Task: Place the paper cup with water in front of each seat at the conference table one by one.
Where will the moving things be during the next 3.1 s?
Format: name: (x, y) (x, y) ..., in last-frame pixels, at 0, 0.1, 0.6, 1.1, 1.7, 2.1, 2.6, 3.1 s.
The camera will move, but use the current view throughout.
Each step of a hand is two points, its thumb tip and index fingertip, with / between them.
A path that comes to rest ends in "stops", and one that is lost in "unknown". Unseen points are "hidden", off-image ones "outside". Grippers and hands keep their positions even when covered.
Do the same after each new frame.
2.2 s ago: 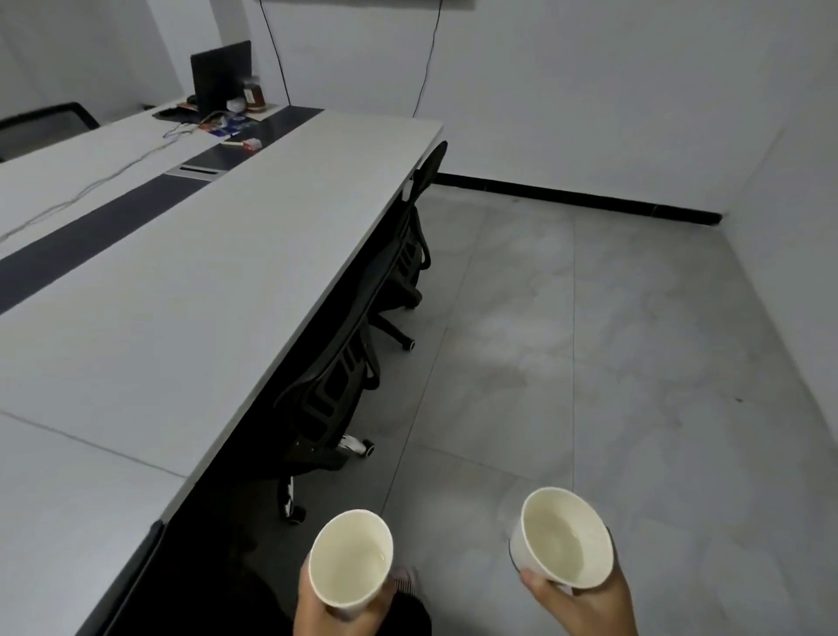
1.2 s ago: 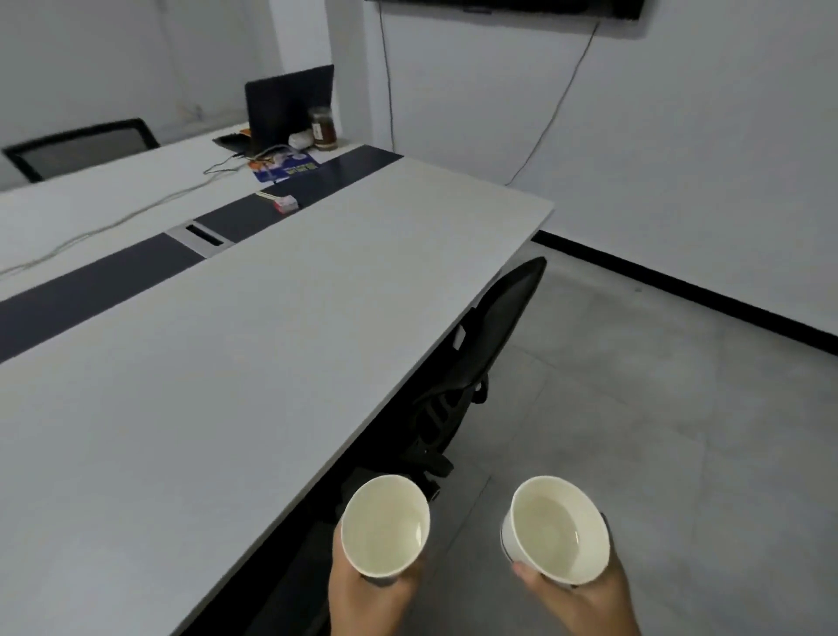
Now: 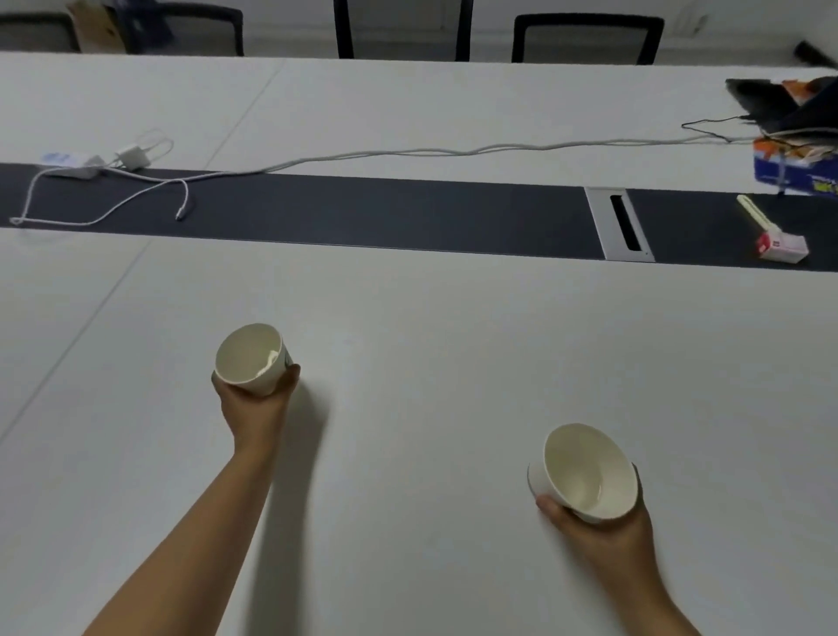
white paper cup with water: (254, 359) (251, 355) (271, 364) stops
white paper cup with water: (584, 475) (579, 462) (605, 474) outside outside outside outside hidden
left hand: (295, 369)/(233, 355) (290, 361)/(230, 352) (319, 416)/(272, 407) (603, 444)/(578, 405) (613, 449)/(568, 401) (624, 449)/(570, 401) (608, 469)/(574, 427) outside
right hand: (536, 507)/(582, 454) (534, 494)/(577, 443) (552, 506)/(596, 450) (802, 476)/outside (817, 417)/outside (809, 403)/outside (787, 504)/(822, 471) outside

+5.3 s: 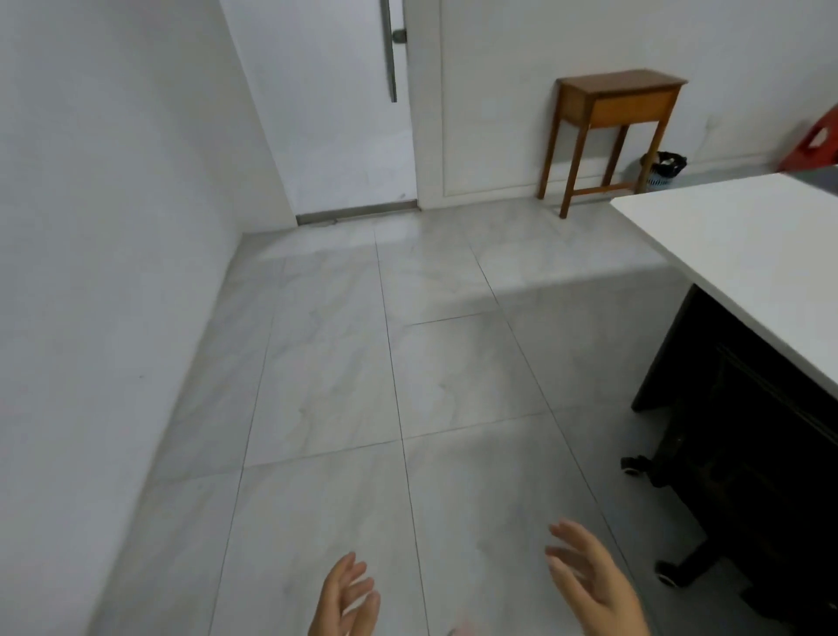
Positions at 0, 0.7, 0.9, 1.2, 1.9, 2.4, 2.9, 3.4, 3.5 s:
left hand: (357, 599)/(360, 563) (365, 277)/(366, 265) (396, 252)/(401, 250) (442, 196)/(446, 191) (533, 138)/(538, 134) (632, 123)/(639, 118) (730, 123)/(739, 122) outside outside
right hand: (542, 563)/(549, 529) (447, 279)/(452, 266) (471, 261)/(477, 251) (499, 191)/(504, 177) (564, 145)/(572, 138) (660, 130)/(671, 125) (759, 126)/(772, 121) outside outside

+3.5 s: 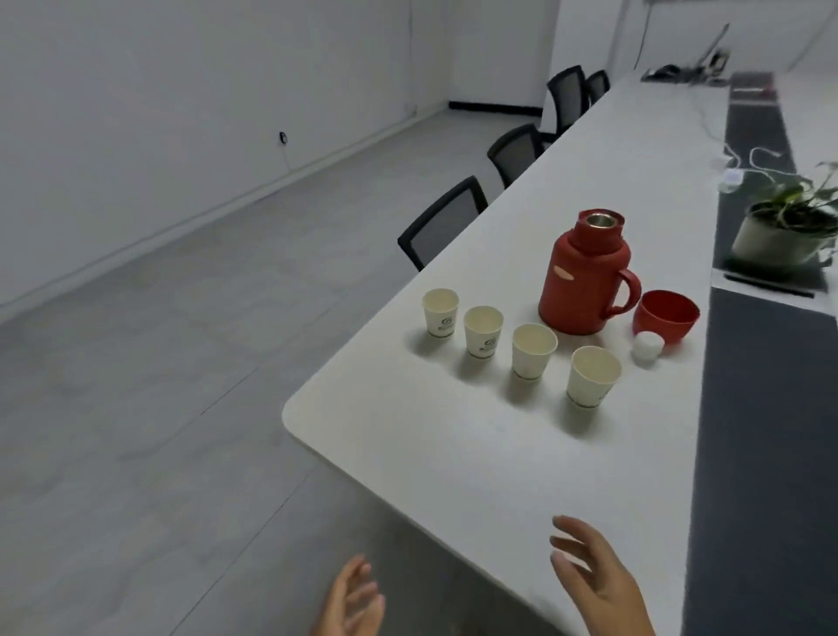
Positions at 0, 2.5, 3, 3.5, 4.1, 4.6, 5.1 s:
white paper cup with water: (533, 351) hidden (80, 349) (176, 244) (325, 200) (434, 167) (543, 147)
white paper cup with water: (592, 376) hidden (138, 304) (222, 224) (334, 202) (449, 160) (530, 158)

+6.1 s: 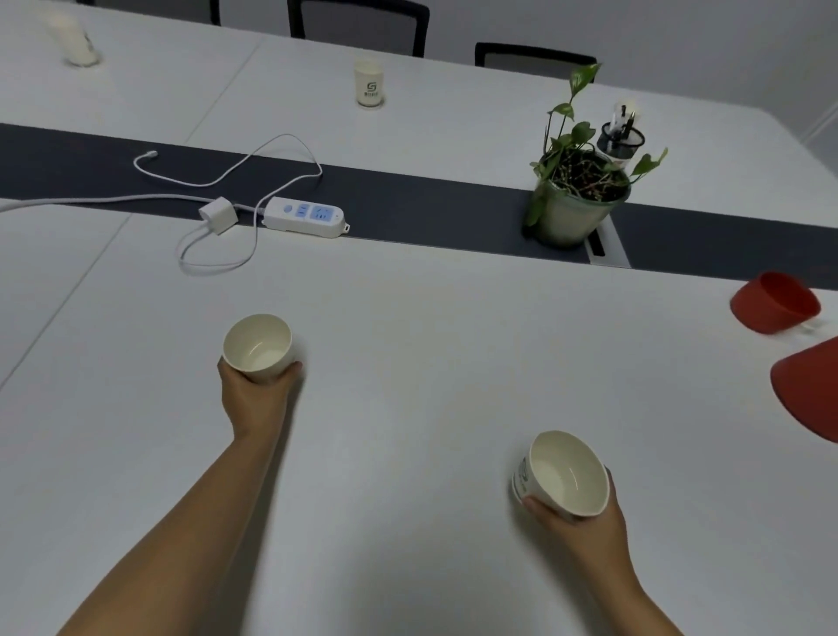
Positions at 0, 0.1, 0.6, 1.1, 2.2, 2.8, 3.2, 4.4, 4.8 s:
white paper cup with water: (562, 476) (562, 476) (670, 459) (738, 419) (732, 396) (724, 399) stops
left hand: (300, 364)/(242, 348) (299, 364)/(242, 345) (492, 518)/(485, 488) (592, 531)/(527, 482) (587, 528)/(529, 495) (591, 536)/(524, 471) outside/(702, 623) outside outside
right hand: (522, 505)/(566, 457) (522, 505)/(566, 455) (623, 475)/(672, 449) (696, 428)/(736, 409) (691, 407)/(731, 386) (703, 478)/(734, 458) outside outside outside

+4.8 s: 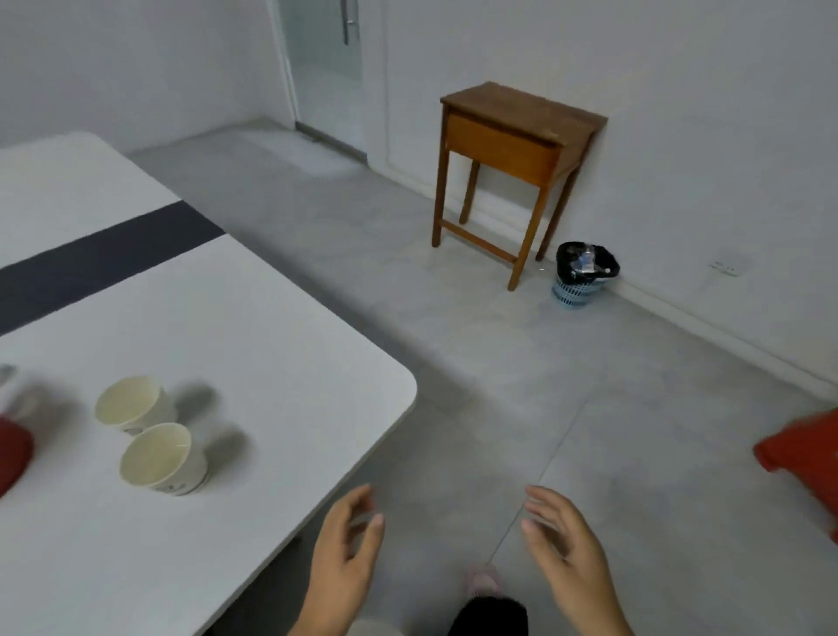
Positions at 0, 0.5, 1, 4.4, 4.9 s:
left hand: (377, 519)/(373, 491) (277, 451)/(256, 439) (217, 459)/(161, 499) unknown
right hand: (520, 533)/(519, 500) (348, 347)/(332, 330) (201, 397)/(172, 381) unknown

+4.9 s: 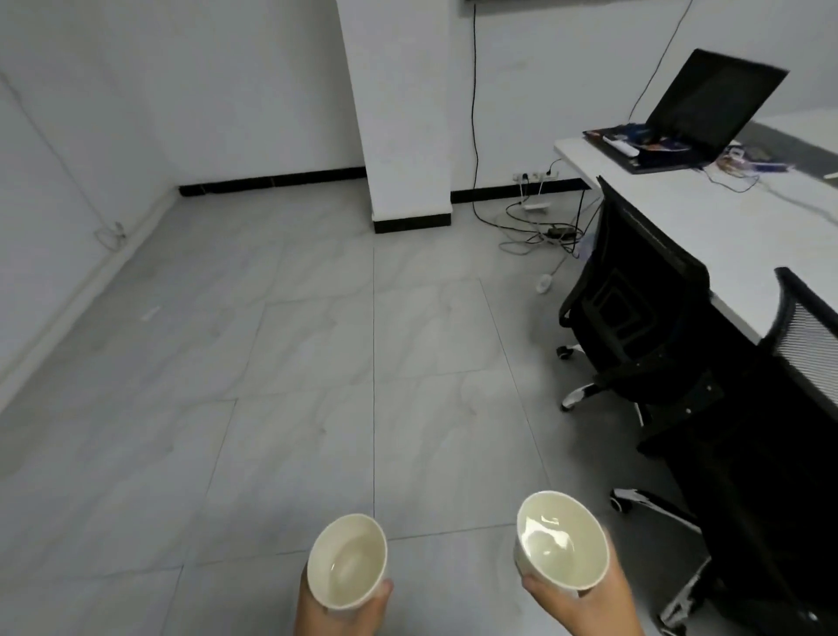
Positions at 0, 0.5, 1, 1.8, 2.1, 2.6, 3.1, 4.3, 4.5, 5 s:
white paper cup with water: hidden hidden (604, 225) (767, 204) (787, 207) (786, 207) (786, 207) (786, 207) (786, 207) hidden
white paper cup with water: hidden (554, 292) (692, 241) (817, 219) (828, 230) outside outside stops

